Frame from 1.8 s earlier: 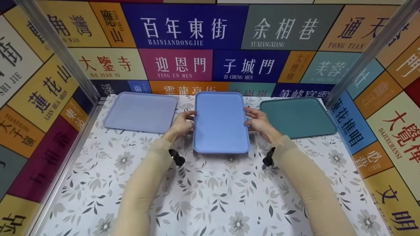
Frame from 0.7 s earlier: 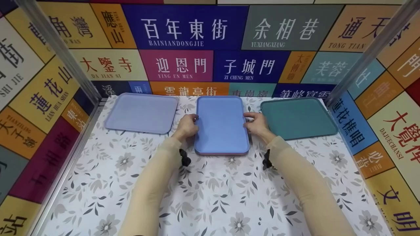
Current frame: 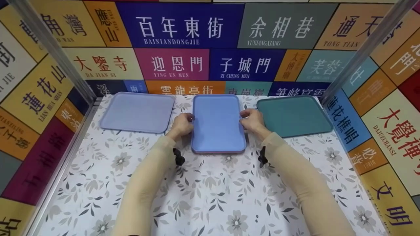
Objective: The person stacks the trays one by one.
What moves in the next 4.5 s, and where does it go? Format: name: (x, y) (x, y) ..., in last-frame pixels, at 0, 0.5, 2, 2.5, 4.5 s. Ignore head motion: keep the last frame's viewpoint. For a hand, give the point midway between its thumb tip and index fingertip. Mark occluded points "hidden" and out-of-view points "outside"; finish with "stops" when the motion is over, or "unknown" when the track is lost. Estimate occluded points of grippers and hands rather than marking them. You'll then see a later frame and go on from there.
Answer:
left hand: (197, 119) (184, 112) (108, 108) (110, 108) (110, 122)
right hand: (245, 114) (226, 108) (169, 118) (169, 117) (180, 119)

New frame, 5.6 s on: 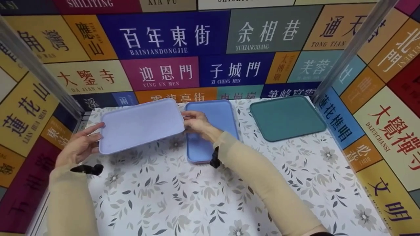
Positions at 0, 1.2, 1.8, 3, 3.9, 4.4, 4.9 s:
lavender tray: (141, 126) (163, 119) (166, 120) (182, 132) (204, 123) (212, 125) (212, 128)
left hand: (110, 126) (136, 132) (141, 134) (159, 126) (182, 119) (191, 123) (190, 125)
right hand: (185, 117) (194, 117) (194, 121) (211, 119) (230, 110) (238, 115) (239, 118)

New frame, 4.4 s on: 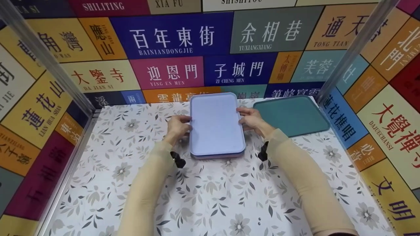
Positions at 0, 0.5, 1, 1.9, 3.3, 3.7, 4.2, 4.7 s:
left hand: (195, 121) (194, 122) (194, 123) (224, 116) (265, 127) (270, 127) (271, 123) (266, 122)
right hand: (241, 113) (242, 116) (242, 117) (262, 114) (325, 110) (324, 112) (324, 115) (325, 118)

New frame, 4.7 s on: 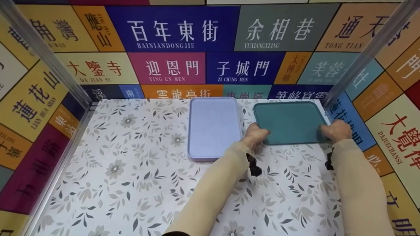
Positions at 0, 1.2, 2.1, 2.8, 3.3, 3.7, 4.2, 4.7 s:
dark green tray: (291, 123) (291, 122) (287, 112) (288, 113) (288, 115) (282, 117) (260, 126) (253, 124)
left hand: (268, 126) (264, 123) (260, 116) (261, 117) (257, 119) (243, 110) (240, 110) (232, 112)
right hand: (331, 125) (331, 118) (329, 116) (314, 123) (316, 123) (313, 122) (296, 121) (287, 117)

